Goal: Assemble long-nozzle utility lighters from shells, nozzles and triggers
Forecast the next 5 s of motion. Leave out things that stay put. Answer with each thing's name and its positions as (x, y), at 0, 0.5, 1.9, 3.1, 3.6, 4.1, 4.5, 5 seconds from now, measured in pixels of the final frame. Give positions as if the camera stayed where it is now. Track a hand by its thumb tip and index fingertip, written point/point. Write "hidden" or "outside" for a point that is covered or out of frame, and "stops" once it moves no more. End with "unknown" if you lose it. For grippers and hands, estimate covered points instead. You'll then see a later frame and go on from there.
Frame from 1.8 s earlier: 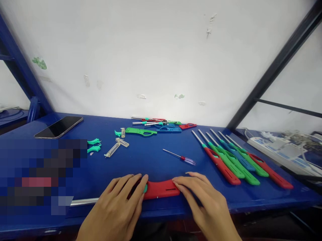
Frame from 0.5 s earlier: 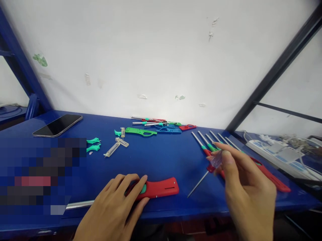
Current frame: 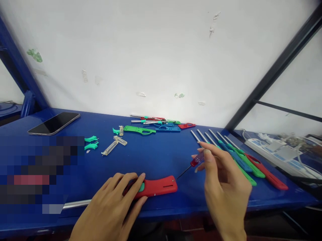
small screwdriver: (191, 165) (191, 165) (193, 176) (185, 170) (177, 166) (182, 167) stops
right hand: (206, 153)/(199, 145) (204, 154)/(199, 146) (213, 172)/(208, 168) (192, 166)/(184, 160) (180, 156)/(171, 143) (186, 156)/(179, 149) (187, 156)/(185, 150) (187, 160)/(183, 155)

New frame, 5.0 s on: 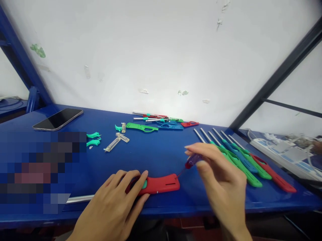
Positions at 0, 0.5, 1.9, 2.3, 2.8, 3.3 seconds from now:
red long-nozzle lighter: (150, 185) (150, 185) (150, 185) (150, 185) (150, 187) (140, 176)
small screwdriver: (187, 166) (182, 169) (181, 170) (203, 168) (173, 149) (173, 149)
left hand: (140, 193)/(148, 174) (140, 192)/(150, 175) (141, 192)/(149, 173) (141, 192)/(149, 173) (139, 193)/(148, 169) (115, 180)/(129, 165)
right hand: (191, 158)/(187, 153) (188, 163)/(181, 161) (187, 164)/(183, 159) (209, 158)/(223, 156) (167, 175)/(165, 165) (153, 182)/(148, 179)

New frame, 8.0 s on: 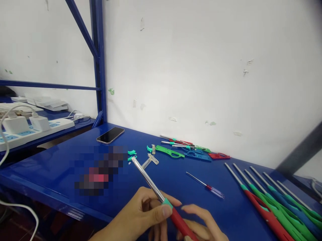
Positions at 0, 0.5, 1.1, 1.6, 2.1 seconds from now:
red long-nozzle lighter: (174, 214) (216, 206) (243, 201) (244, 196) (244, 196)
left hand: (173, 205)/(181, 206) (173, 206)/(177, 200) (175, 200)/(177, 225) (173, 217)/(179, 214) (170, 204)/(175, 210)

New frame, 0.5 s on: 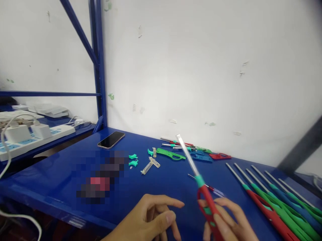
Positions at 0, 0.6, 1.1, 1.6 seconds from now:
red long-nozzle lighter: (218, 208) (245, 201) (245, 196) (245, 196)
left hand: (176, 209)/(180, 203) (178, 203)/(181, 229) (177, 220)/(182, 217) (172, 208)/(178, 214)

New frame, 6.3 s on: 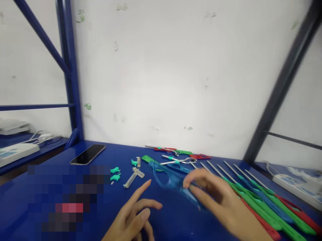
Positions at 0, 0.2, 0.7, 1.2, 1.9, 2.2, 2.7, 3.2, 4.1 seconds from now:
blue lighter shell half: (176, 182) (170, 204) (172, 208) (168, 210) (168, 211) (169, 213) (180, 200) (179, 196) (184, 200)
left hand: (149, 205)/(150, 184) (148, 200)/(154, 204) (146, 197)/(149, 217) (140, 198)/(144, 210) (145, 199)/(143, 222) (144, 202)/(143, 222) (154, 212)/(160, 226) (154, 214)/(161, 232) (160, 220)/outside
right hand: (189, 182)/(183, 182) (183, 202)/(174, 202) (184, 204)/(178, 210) (184, 230)/(173, 227) (186, 227)/(176, 222) (192, 232)/(178, 219) (190, 189)/(181, 185) (185, 184)/(179, 175) (188, 188)/(179, 182)

